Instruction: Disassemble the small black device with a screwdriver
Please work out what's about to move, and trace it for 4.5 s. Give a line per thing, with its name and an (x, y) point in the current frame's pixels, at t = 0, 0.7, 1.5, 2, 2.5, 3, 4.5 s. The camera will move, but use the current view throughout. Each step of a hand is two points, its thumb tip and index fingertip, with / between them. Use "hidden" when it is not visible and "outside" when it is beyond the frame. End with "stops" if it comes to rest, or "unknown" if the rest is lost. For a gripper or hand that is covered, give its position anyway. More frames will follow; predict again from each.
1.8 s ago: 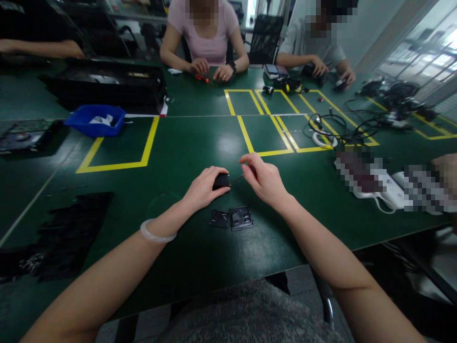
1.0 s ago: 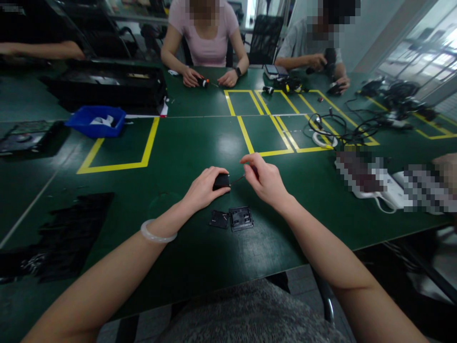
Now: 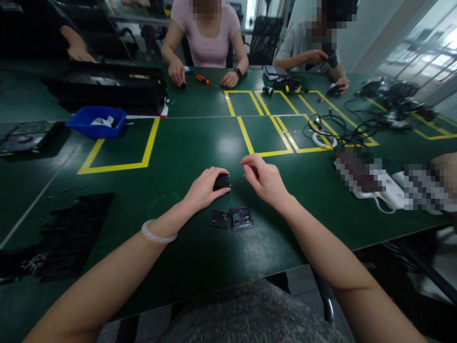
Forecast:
small screwdriver: (245, 174) (245, 175) (244, 175) (243, 173) (238, 168) (240, 172) (243, 174)
right hand: (245, 167)/(241, 166) (243, 169)/(241, 170) (243, 167)/(239, 167) (242, 166)/(238, 165) (231, 166)/(232, 168) (236, 167)/(237, 167) (243, 166)/(239, 165)

